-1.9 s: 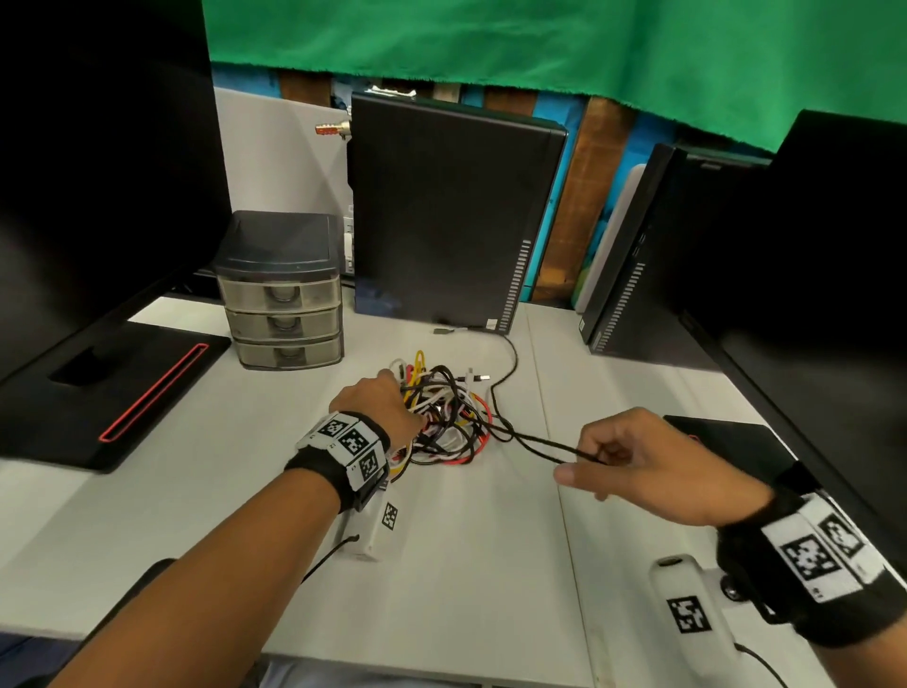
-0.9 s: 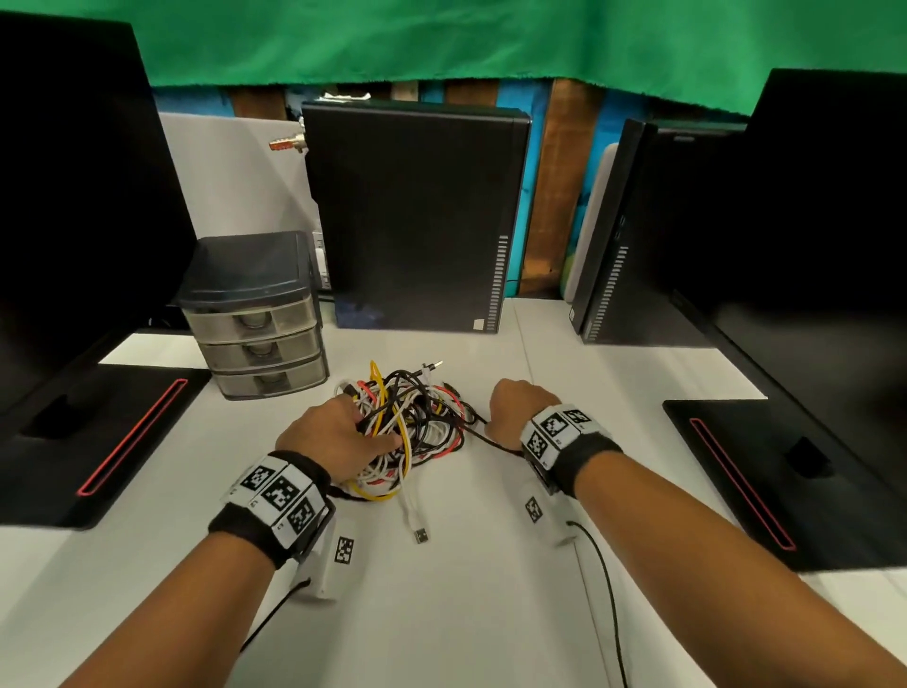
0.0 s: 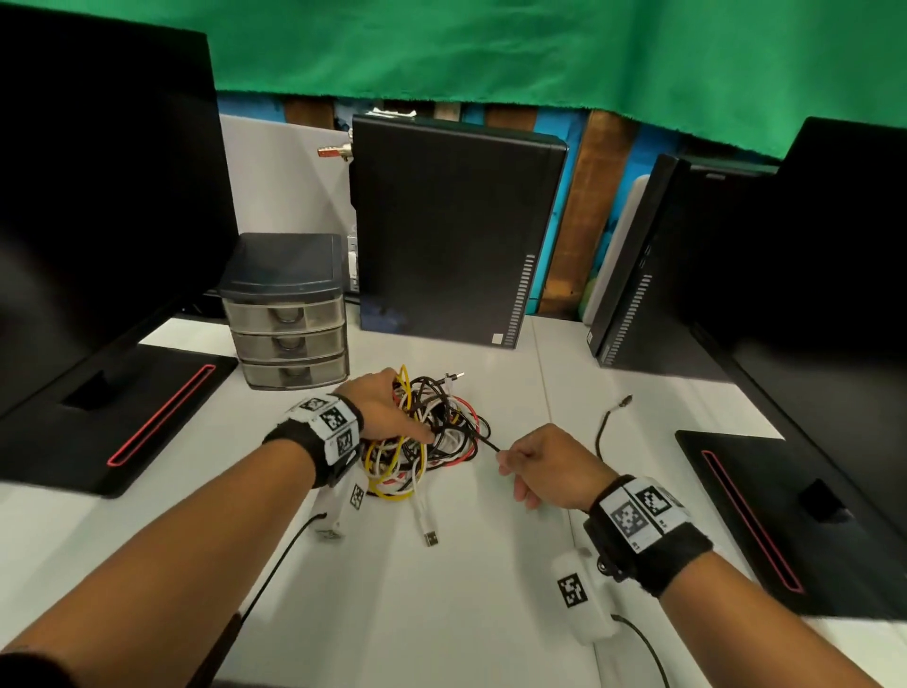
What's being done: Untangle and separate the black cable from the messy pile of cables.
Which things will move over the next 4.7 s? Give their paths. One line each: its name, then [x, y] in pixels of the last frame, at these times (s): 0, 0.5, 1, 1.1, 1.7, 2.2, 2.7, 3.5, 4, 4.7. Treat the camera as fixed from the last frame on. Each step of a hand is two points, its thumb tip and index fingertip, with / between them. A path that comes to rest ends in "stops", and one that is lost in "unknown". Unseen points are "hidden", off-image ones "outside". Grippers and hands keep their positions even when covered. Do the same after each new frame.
long black cable: [493, 447] [483, 439] [511, 453] [504, 457] [532, 410] [507, 440] [545, 486] [541, 366] [504, 368] [524, 393]
tangled bundle of multicolored cables: [424, 431] [442, 439] [465, 443] [441, 428] [440, 418] [452, 425] [459, 444] [464, 469] [451, 448] [461, 467]
left hand: [437, 440]/[404, 397] [441, 442]/[413, 404] [464, 451]/[438, 411] [441, 426]/[411, 395] [440, 422]/[407, 391] [453, 426]/[423, 389] [452, 444]/[453, 398] [454, 465]/[462, 430] [428, 438]/[435, 399] [445, 466]/[457, 412]
right hand: [501, 453]/[505, 481] [477, 442]/[485, 469] [489, 454]/[502, 489] [499, 469]/[513, 500] [503, 423]/[513, 453] [519, 438]/[505, 448] [536, 375]/[527, 396] [590, 284]/[590, 289] [533, 361]/[555, 372] [466, 415]/[493, 458]

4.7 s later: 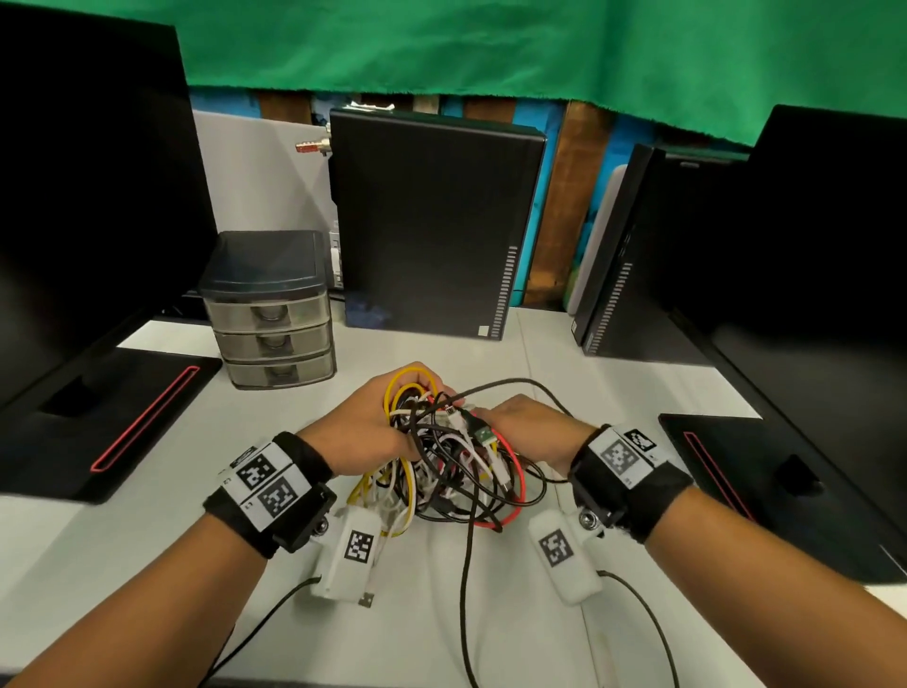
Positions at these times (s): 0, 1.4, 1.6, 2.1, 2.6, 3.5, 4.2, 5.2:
long black cable: [510, 382] [572, 374] [546, 339] [543, 338] [544, 336] [529, 459] [500, 415] [572, 415]
tangled bundle of multicolored cables: [451, 457] [410, 476] [407, 462] [424, 467] [429, 478] [443, 485] [434, 484] [433, 483]
left hand: [435, 456]/[445, 403] [381, 459]/[394, 429] [375, 453]/[391, 413] [387, 461]/[404, 422] [395, 468]/[424, 424] [431, 470]/[454, 436] [415, 449]/[408, 448] [432, 433]/[396, 454]
right hand: [454, 406]/[482, 446] [567, 371]/[567, 362] [476, 432]/[453, 427] [465, 411]/[461, 421] [462, 422]/[467, 438] [477, 393]/[463, 388] [511, 402]/[498, 407] [453, 441]/[443, 449]

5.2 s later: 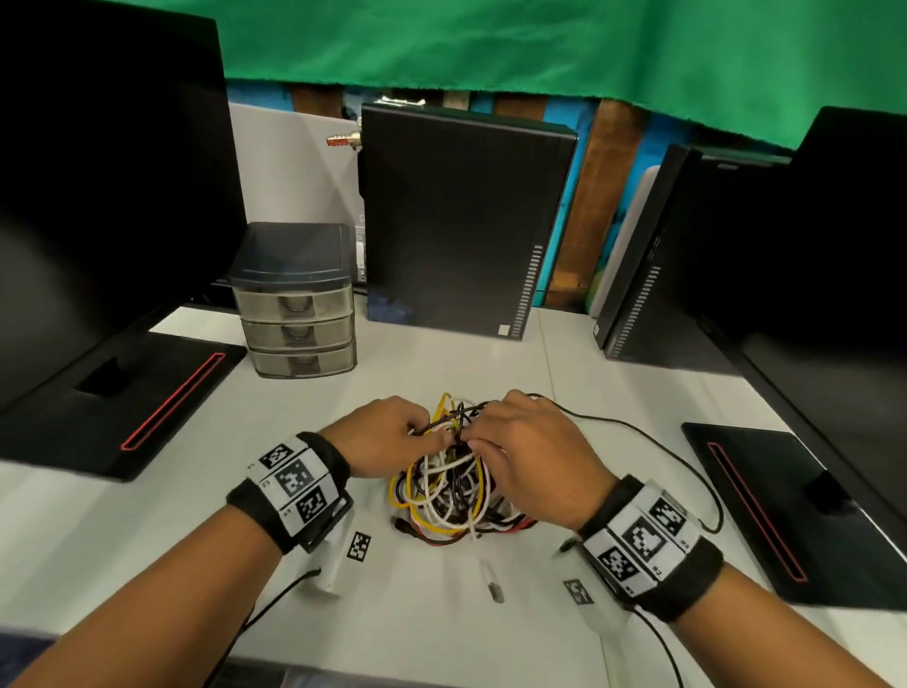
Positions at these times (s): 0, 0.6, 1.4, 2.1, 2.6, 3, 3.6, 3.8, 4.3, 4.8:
long black cable: [595, 418] [490, 417] [531, 383] [536, 395] [548, 379] [675, 260] [543, 480] [494, 509] [485, 520] [497, 395]
tangled bundle of multicolored cables: [451, 479] [437, 437] [434, 440] [427, 425] [396, 406] [389, 402] [369, 365] [389, 363] [425, 365] [385, 376]
left hand: [451, 430]/[414, 448] [422, 387]/[385, 417] [437, 386]/[413, 407] [409, 381]/[379, 399] [372, 368]/[350, 375] [368, 356]/[345, 375] [371, 316]/[347, 351] [389, 311]/[362, 350] [438, 325]/[395, 365] [379, 320]/[358, 353]
right hand: [473, 439]/[462, 446] [474, 419]/[475, 424] [455, 426]/[445, 435] [558, 337]/[552, 359] [639, 295]/[607, 283] [744, 235]/[802, 187] [561, 543]/[545, 494] [496, 449]/[491, 452] [479, 335]/[478, 340] [579, 330]/[594, 312]

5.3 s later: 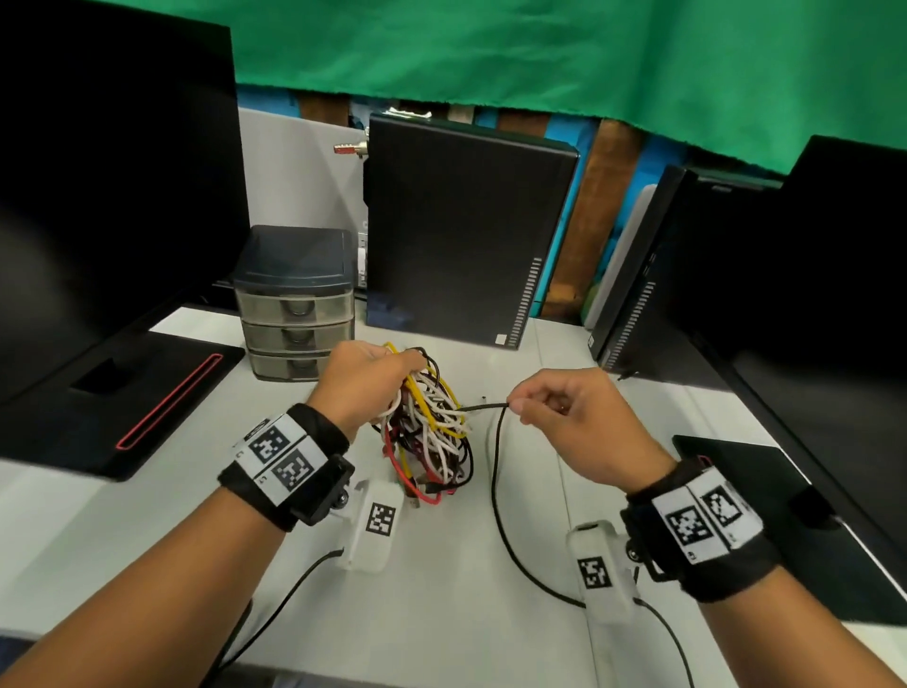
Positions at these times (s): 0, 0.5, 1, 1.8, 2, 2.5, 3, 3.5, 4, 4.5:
long black cable: [497, 454] [481, 518] [506, 541] [511, 548] [501, 555] [499, 561] [559, 498] [478, 380] [486, 327] [483, 323]
tangled bundle of multicolored cables: [424, 423] [432, 434] [486, 410] [504, 431] [506, 439] [470, 483] [458, 457] [439, 468] [465, 451] [465, 451]
left hand: [424, 358]/[411, 373] [444, 370]/[426, 386] [424, 360]/[433, 363] [467, 422]/[471, 422] [478, 440]/[503, 439] [483, 416]/[498, 415] [454, 349]/[465, 345] [453, 360]/[454, 350] [469, 349]/[473, 324] [486, 285]/[486, 323]
right hand: [512, 398]/[504, 406] [445, 440]/[444, 430] [490, 439]/[495, 440] [526, 444]/[542, 466] [525, 442]/[525, 460] [498, 414]/[500, 394] [518, 370]/[535, 388] [464, 412]/[487, 439] [497, 273]/[492, 263] [468, 330]/[470, 339]

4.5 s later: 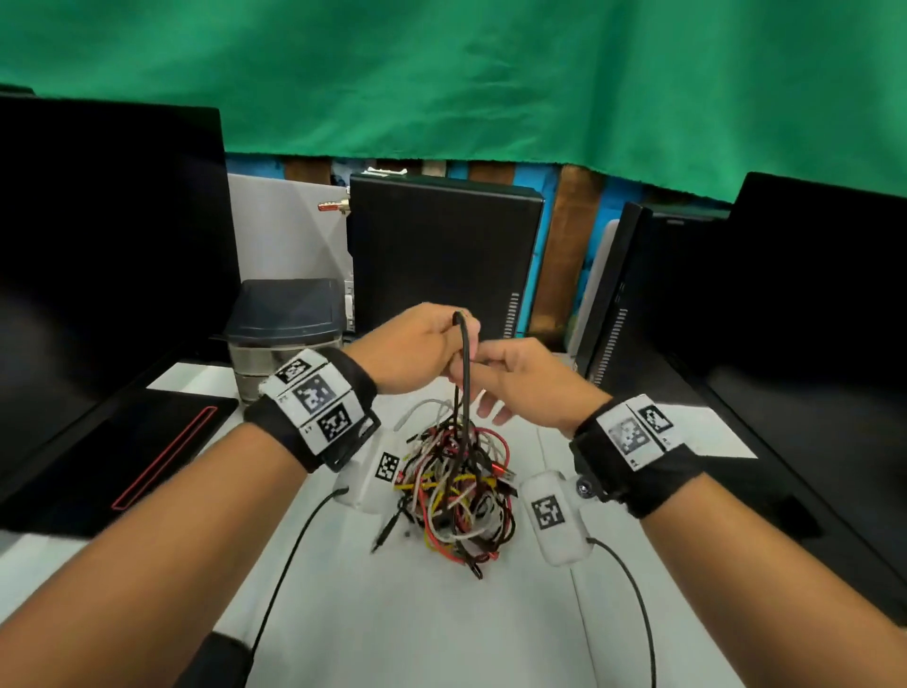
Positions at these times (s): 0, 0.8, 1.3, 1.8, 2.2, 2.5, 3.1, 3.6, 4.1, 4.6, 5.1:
long black cable: [465, 362] [546, 376] [576, 330] [447, 315] [539, 385] [554, 497] [550, 519] [542, 580] [573, 541] [475, 438] [495, 422]
tangled bundle of multicolored cables: [456, 489] [475, 463] [481, 475] [481, 475] [469, 476] [478, 472] [463, 482] [462, 475] [461, 462] [464, 511] [482, 506]
left hand: [465, 327]/[468, 362] [481, 395]/[488, 385] [481, 273]/[493, 293] [472, 404]/[474, 387] [459, 462]/[432, 407] [467, 473]/[434, 440] [465, 452]/[435, 455] [473, 446]/[454, 442] [445, 409]/[432, 375] [486, 449]/[479, 424] [485, 489]/[478, 463]
right hand: [451, 369]/[455, 377] [490, 267]/[490, 298] [479, 340]/[483, 336] [505, 311]/[492, 328] [652, 333]/[633, 322] [533, 379]/[536, 396] [509, 445]/[503, 459] [440, 518]/[462, 481] [502, 438]/[506, 454] [487, 446]/[485, 447] [517, 429]/[515, 442]

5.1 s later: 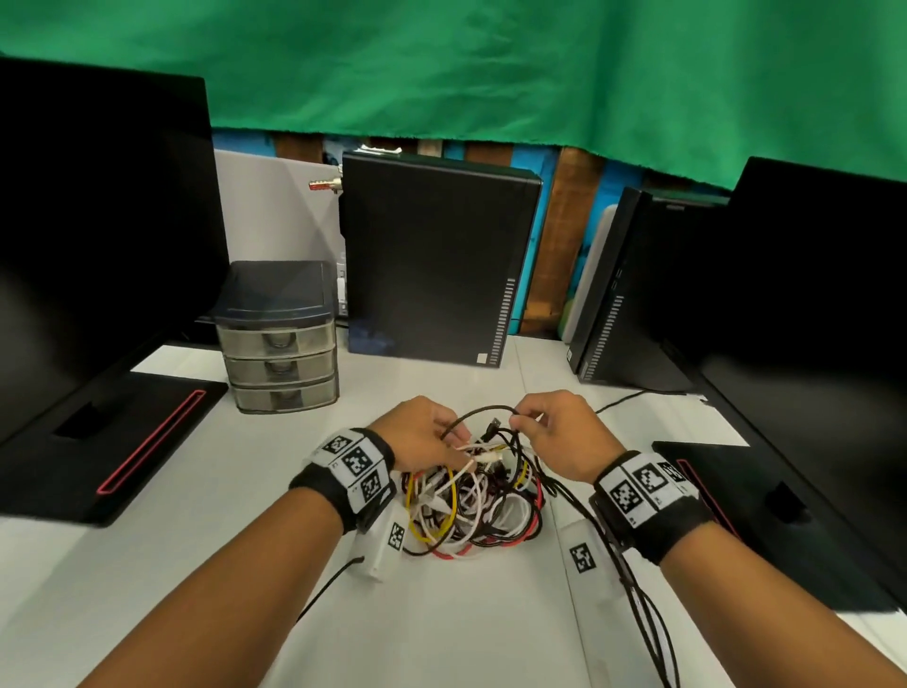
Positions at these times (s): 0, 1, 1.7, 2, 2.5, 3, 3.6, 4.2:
long black cable: [489, 407] [477, 324] [482, 363] [468, 404] [406, 283] [588, 304] [569, 253] [442, 393]
tangled bundle of multicolored cables: [475, 491] [451, 488] [469, 493] [471, 488] [469, 492] [473, 488] [473, 488] [477, 472]
left hand: [478, 474]/[471, 449] [448, 441]/[430, 444] [496, 410]/[487, 409] [490, 378]/[488, 402] [521, 207]/[551, 208] [496, 390]/[483, 357] [498, 145]/[519, 170] [474, 513]/[458, 460]
right hand: [511, 415]/[509, 428] [496, 284]/[504, 289] [459, 288]/[443, 300] [489, 384]/[486, 348] [472, 415]/[468, 418] [529, 187]/[526, 222] [483, 307]/[494, 277] [500, 339]/[485, 365]

